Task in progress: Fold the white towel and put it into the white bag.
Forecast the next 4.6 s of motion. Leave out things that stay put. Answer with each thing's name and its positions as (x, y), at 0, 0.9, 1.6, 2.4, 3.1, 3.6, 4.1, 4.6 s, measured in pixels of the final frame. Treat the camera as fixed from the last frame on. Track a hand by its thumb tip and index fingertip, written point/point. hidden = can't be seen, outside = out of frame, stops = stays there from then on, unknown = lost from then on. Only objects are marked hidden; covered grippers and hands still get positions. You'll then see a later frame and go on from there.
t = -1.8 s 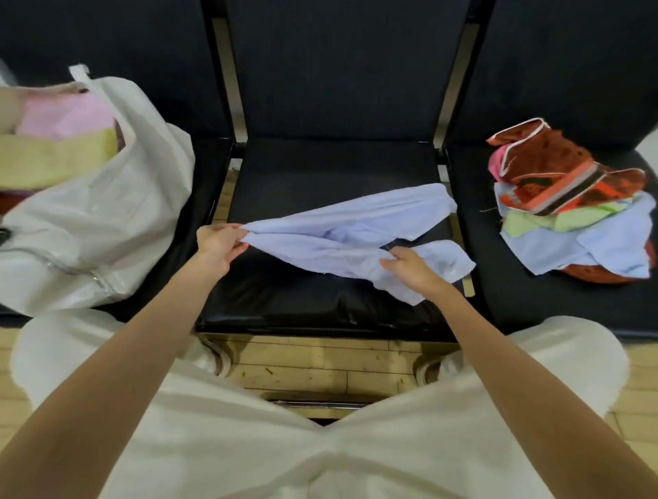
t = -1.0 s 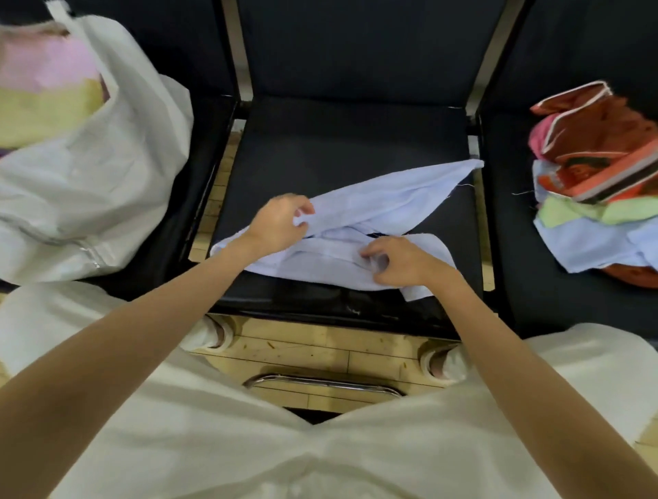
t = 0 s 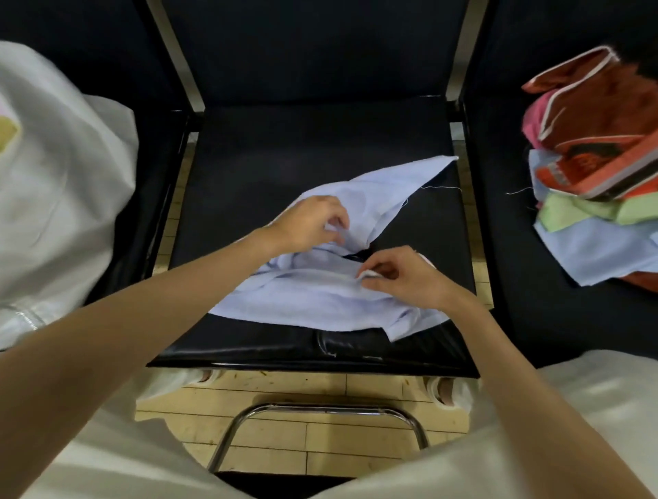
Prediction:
pale bluish-white towel: (329, 262) (337, 264) (336, 279) (343, 266) (340, 262) (318, 265) (308, 266) (307, 266)
left hand: (341, 235)/(345, 228) (352, 194)/(354, 186) (372, 254)/(346, 250) (361, 216)/(362, 206) (294, 234)/(294, 229) (210, 286)/(203, 283) (174, 260)/(171, 247) (183, 279)/(175, 264)
right hand: (363, 281)/(358, 280) (372, 270)/(364, 264) (375, 292)/(366, 288) (382, 241)/(373, 236) (385, 235)/(382, 230) (371, 247)/(371, 240) (359, 253)/(360, 247) (358, 253)/(361, 249)

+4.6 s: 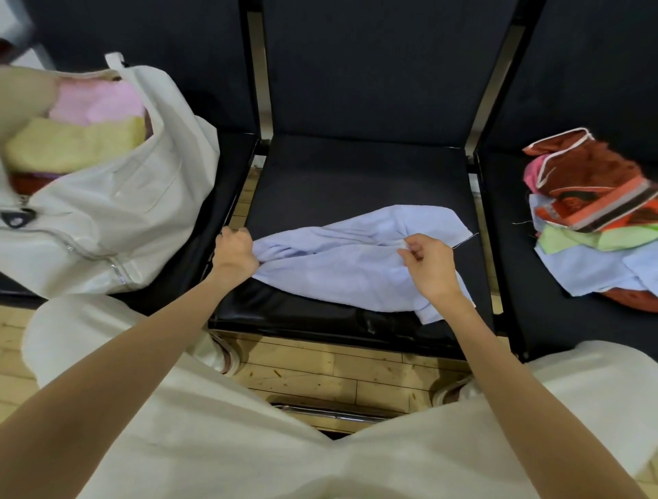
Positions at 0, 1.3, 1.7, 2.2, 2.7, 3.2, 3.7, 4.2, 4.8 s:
pale bluish-white towel: (357, 257) (357, 259) (357, 259) (364, 239) (362, 233) (356, 172) (365, 120) (340, 235) (336, 233)
left hand: (250, 258)/(244, 246) (254, 251)/(252, 247) (227, 238)/(225, 236) (214, 145)/(221, 142) (133, 28)/(150, 24) outside (214, 83)/(227, 87) (228, 278)/(233, 284) (377, 312)/(377, 290)
right hand: (402, 248)/(403, 246) (404, 257)/(405, 261) (440, 244)/(434, 257) (510, 197)/(498, 214) (586, 128)/(562, 138) (538, 66)/(523, 82) (507, 108)/(497, 117) (432, 289)/(427, 288) (426, 297)/(426, 293)

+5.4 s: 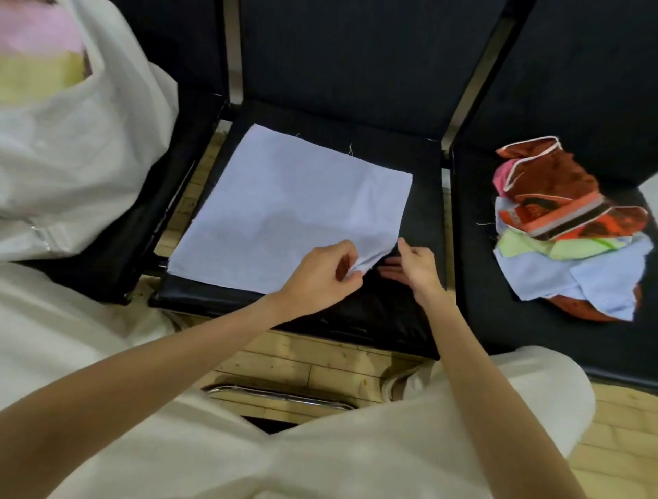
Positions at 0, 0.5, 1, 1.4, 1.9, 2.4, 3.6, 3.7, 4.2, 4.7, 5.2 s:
pale bluish-white towel: (296, 211) (291, 214) (275, 215) (246, 213) (244, 202) (273, 216) (298, 226) (298, 227) (294, 227) (292, 231) (286, 244)
left hand: (358, 272)/(349, 267) (343, 278)/(326, 270) (273, 271)/(264, 266) (222, 262)/(214, 269) (219, 262)/(211, 248) (245, 287)/(244, 273) (270, 225)/(260, 209) (272, 230)/(260, 212) (248, 273)/(264, 259) (253, 260)/(251, 259) (249, 209)/(241, 207)
right hand: (398, 240)/(390, 252) (405, 193)/(408, 194) (346, 144)/(349, 144) (280, 146)/(277, 147) (275, 216)/(273, 211) (304, 300)/(292, 292) (338, 247)/(347, 252) (339, 249)/(348, 254) (329, 285)/(324, 260) (333, 271)/(342, 278) (329, 227)/(335, 242)

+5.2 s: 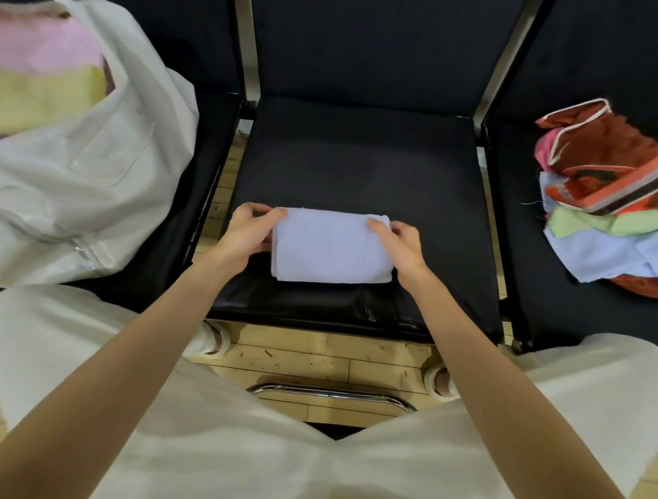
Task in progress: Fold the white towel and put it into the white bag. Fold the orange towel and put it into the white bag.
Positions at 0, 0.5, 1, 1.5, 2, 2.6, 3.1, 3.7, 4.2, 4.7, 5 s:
pale bluish-white towel: (331, 246) (334, 249) (290, 228) outside outside outside outside (72, 34) stops
orange towel with leaf pattern: (607, 159) (607, 159) (607, 159) (607, 159) (607, 159) (607, 159) (607, 159) (607, 159) (607, 159) (622, 157) (599, 145)
left hand: (286, 211)/(275, 209) (298, 241)/(280, 233) (277, 220)/(258, 214) outside outside outside outside (387, 104)/(382, 65) (585, 202)/(578, 183) outside outside
right hand: (369, 222)/(376, 237) (360, 238)/(379, 244) (325, 209)/(346, 209) (112, 84)/(130, 78) (28, 1)/outside (75, 35)/(76, 1) (104, 20)/(102, 3) (494, 186)/(527, 136) (642, 233)/outside outside outside

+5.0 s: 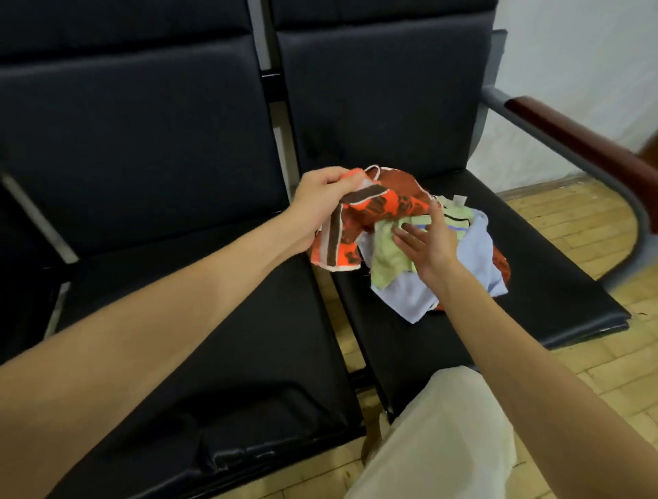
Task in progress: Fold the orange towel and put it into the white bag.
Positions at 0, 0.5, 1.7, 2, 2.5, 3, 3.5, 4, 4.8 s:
orange towel with leaf pattern: (372, 206) (265, 255) (237, 316) (238, 349) (239, 359) (246, 360) (239, 376) (221, 377) (207, 371)
left hand: (361, 177)/(366, 186) (93, 283)/(103, 290) (82, 426)/(96, 414) (34, 472)/(49, 470) (102, 445)/(105, 442) (93, 371)/(107, 379) (111, 346)/(115, 334) (106, 360)/(72, 359) (2, 468)/outside
right hand: (424, 202)/(414, 212) (309, 231)/(308, 226) (212, 344)/(240, 334) (212, 355)/(215, 342) (241, 347)/(237, 332) (280, 313)/(281, 279) (213, 348)/(210, 344) (125, 368)/(124, 361) (131, 328)/(122, 327)

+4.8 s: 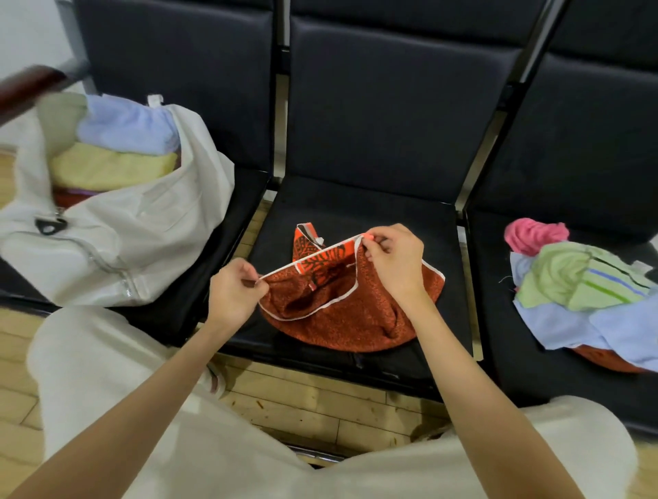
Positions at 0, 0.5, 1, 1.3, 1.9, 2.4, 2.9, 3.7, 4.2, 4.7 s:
orange towel with leaf pattern: (344, 298) (348, 254) (361, 207) (356, 198) (375, 146) (354, 222) (333, 289) (332, 283) (329, 275) (299, 276)
left hand: (260, 285)/(256, 280) (233, 223)/(228, 220) (241, 101)/(247, 93) (219, 52)/(230, 47) (257, 22)/(279, 24) (249, 223)/(264, 227) (226, 332)/(233, 335) (390, 349)/(399, 331) (369, 321)/(367, 324) (297, 323)/(288, 319)
right hand: (366, 239)/(362, 235) (464, 197)/(462, 193) (522, 165)/(521, 166) (527, 152)/(529, 145) (520, 125)/(522, 109) (456, 270)/(450, 259) (404, 350)/(405, 350) (432, 344)/(422, 332) (414, 259)/(418, 273) (347, 218)/(352, 218)

